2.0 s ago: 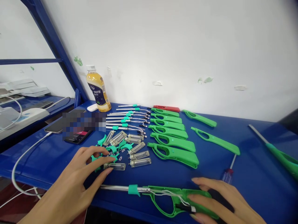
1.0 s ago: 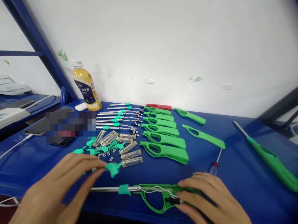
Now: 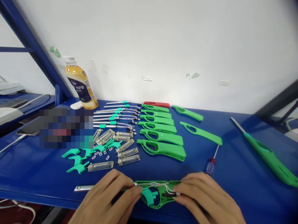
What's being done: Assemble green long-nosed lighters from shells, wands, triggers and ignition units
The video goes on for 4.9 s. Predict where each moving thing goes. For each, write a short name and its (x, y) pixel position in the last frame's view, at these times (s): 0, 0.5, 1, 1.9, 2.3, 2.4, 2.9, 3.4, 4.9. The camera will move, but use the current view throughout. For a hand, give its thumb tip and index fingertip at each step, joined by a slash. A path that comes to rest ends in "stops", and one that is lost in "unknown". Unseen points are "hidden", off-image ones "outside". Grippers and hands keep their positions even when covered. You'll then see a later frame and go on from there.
teal plastic trigger: (149, 196) (158, 197) (161, 197) (159, 193) (160, 192) (160, 191) stops
metal wand with teal collar and wires: (119, 188) (119, 189) (119, 189) (124, 183) stops
left hand: (132, 189)/(141, 194) (143, 185)/(148, 195) (143, 183)/(154, 194) (136, 184)/(155, 183) (137, 182)/(154, 182) (137, 181)/(154, 183) (145, 184)/(156, 183) (151, 186)/(153, 189) (152, 191)/(153, 193)
right hand: (177, 196)/(174, 193) (175, 199)/(172, 197) (176, 202)/(172, 201) (174, 200)/(171, 197) (174, 200)/(172, 197) (174, 198)/(172, 196) (173, 199)/(170, 194) (176, 195)/(173, 200) (171, 191)/(170, 197)

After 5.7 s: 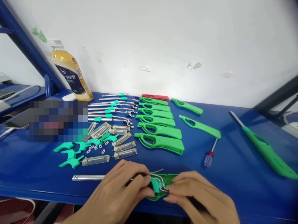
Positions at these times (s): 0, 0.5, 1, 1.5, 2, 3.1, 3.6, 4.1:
clear plastic fuel tank: (126, 154) (126, 154) (126, 154) (126, 154) (126, 154) (126, 154) (124, 155) (130, 146)
small metal lever clip: hidden hidden hidden hidden hidden hidden (102, 148) (106, 133)
left hand: (149, 188)/(151, 186) (149, 184)/(152, 185) (148, 185)/(154, 171) (149, 184)/(156, 174) (147, 182)/(155, 180) (117, 160)/(128, 158) (102, 146)/(106, 148) (105, 132)/(107, 136)

